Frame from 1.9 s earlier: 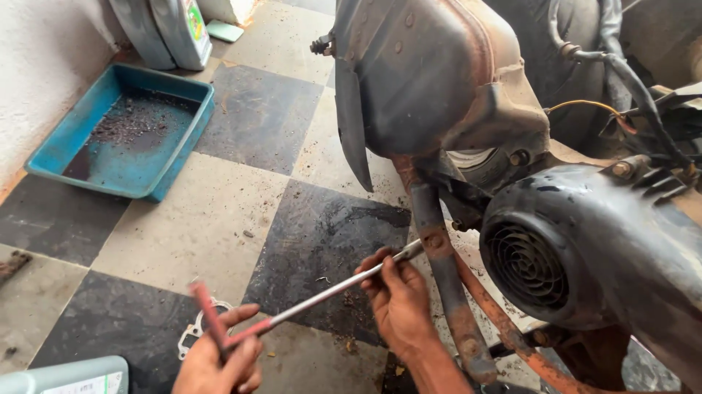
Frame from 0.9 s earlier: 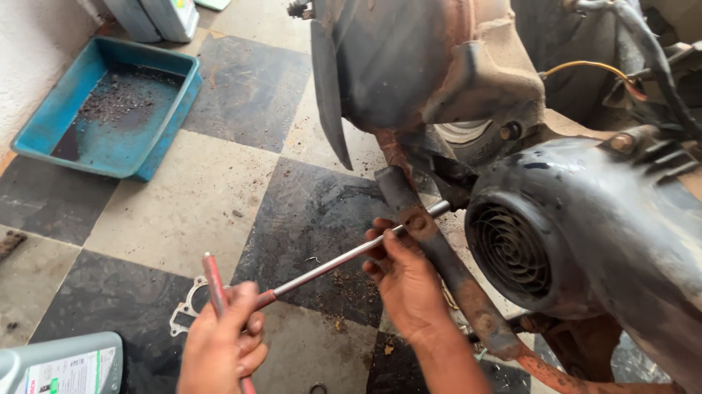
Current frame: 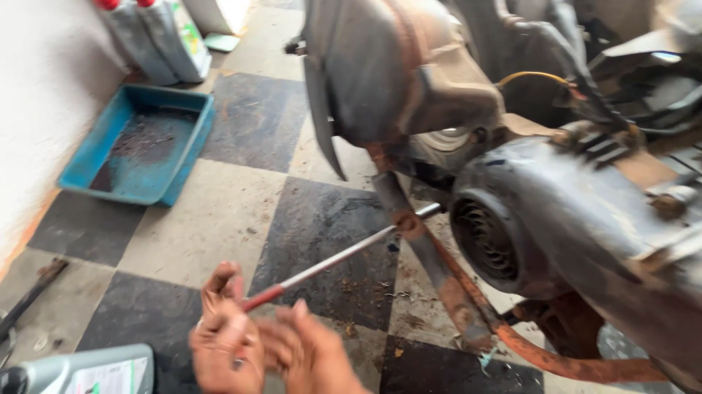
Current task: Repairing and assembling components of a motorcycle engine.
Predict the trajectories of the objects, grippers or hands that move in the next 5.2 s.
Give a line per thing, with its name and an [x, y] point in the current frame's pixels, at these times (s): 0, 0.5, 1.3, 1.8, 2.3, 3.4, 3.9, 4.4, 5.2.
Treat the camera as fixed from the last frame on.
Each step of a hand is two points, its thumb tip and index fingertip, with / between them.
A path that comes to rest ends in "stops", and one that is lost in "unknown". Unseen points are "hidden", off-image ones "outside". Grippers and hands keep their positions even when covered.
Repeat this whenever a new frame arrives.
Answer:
T-handle socket wrench with red grip: [320, 266] [324, 280] [327, 271] [323, 273] [333, 271] [301, 224] [304, 221] [315, 213] [316, 200]
left hand: [246, 314]/[218, 318] [278, 360]/[236, 283] [235, 223]/[257, 243] [216, 230]/[237, 254] [222, 259]/[232, 302] [185, 210]/[191, 190] [215, 271]/[205, 217] [191, 279]/[116, 231] [180, 236]/[204, 228]
right hand: [305, 305]/[272, 313] [300, 268]/[282, 310] [230, 328]/[263, 342] [233, 314]/[250, 324] [248, 319]/[257, 306] [357, 177]/[339, 188] [359, 177]/[342, 188] [361, 179]/[340, 192] [330, 193]/[293, 203]

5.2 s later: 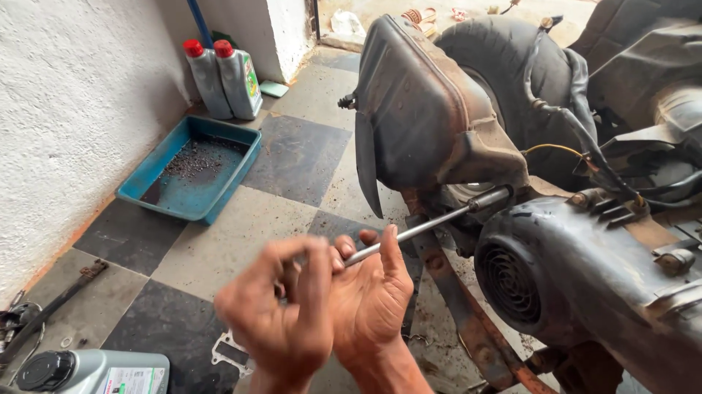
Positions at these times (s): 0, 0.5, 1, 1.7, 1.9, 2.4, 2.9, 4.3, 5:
T-handle socket wrench with red grip: [400, 238] [400, 235] [381, 237] [379, 238] [383, 243] [387, 235] [384, 234] [383, 228] [366, 237]
left hand: [317, 245]/[324, 243] [386, 347]/[362, 317] [310, 229]/[315, 246] [306, 205]/[288, 215] [259, 165]/[282, 209] [282, 209]/[308, 225] [235, 261]/[275, 247] [309, 229]/[294, 216] [304, 226]/[272, 200]
right hand: [395, 234]/[366, 237] [385, 216]/[353, 256] [304, 249]/[297, 240] [277, 281]/[282, 257] [287, 282]/[293, 268] [350, 238]/[310, 252] [343, 201]/[276, 199] unknown

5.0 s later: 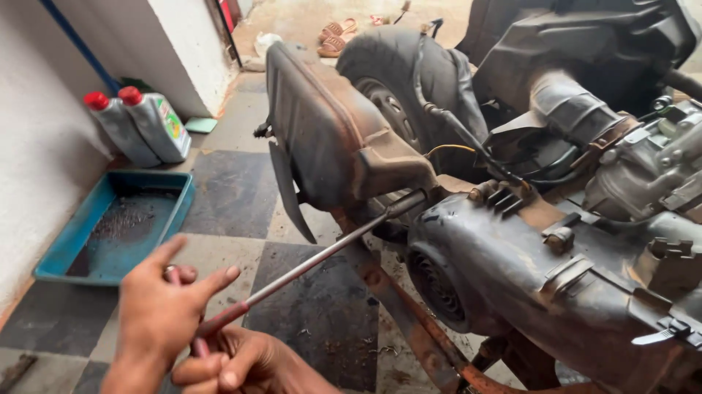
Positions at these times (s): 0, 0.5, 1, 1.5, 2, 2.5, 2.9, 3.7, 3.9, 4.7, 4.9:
T-handle socket wrench with red grip: [298, 270] [292, 266] [289, 288] [286, 302] [297, 279] [301, 276] [287, 281] [305, 290] [303, 301] [316, 275] [319, 276]
left hand: [232, 276]/[194, 256] [177, 221]/[183, 251] [133, 340]/[155, 379] [129, 310]/[187, 312] [205, 329]/[243, 319] [211, 229]/[213, 256] [182, 251]/[192, 250] outside/[213, 383] outside [231, 243]/[233, 271] [228, 240]/[229, 268]
right hand: [228, 379]/[218, 356] [171, 349]/[197, 351] [162, 344]/[193, 330] [228, 311]/[200, 342] [184, 366]/[193, 347] [162, 350]/[180, 354] [187, 364]/[207, 363] [251, 292]/[201, 324] [245, 301]/[195, 339] [200, 370]/[213, 360] [213, 360]/[231, 360]

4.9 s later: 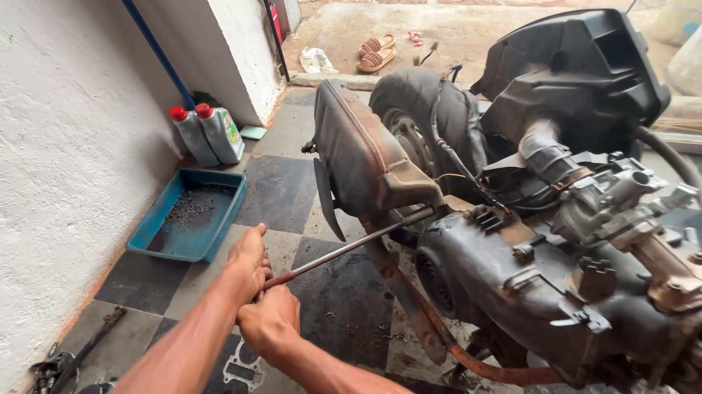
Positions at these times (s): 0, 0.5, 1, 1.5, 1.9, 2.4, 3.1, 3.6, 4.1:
T-handle socket wrench with red grip: [331, 255] [331, 260] [313, 258] [307, 263] [312, 259] [324, 248] [331, 254] [336, 255] [307, 281]
left hand: [258, 219]/[258, 242] [236, 253]/[231, 282] [231, 250]/[218, 279] [224, 243]/[217, 252] [225, 220]/[224, 241] [231, 223]/[237, 236] [237, 226]/[242, 244] [241, 233]/[245, 250] [208, 255]/[206, 281]
right hand: [242, 311]/[255, 315] [234, 310]/[249, 308] [295, 276]/[295, 239] [361, 227]/[346, 231] [339, 240]/[333, 241] [247, 288]/[264, 305] [257, 286]/[269, 298] [257, 287]/[272, 299] [302, 287]/[310, 265]

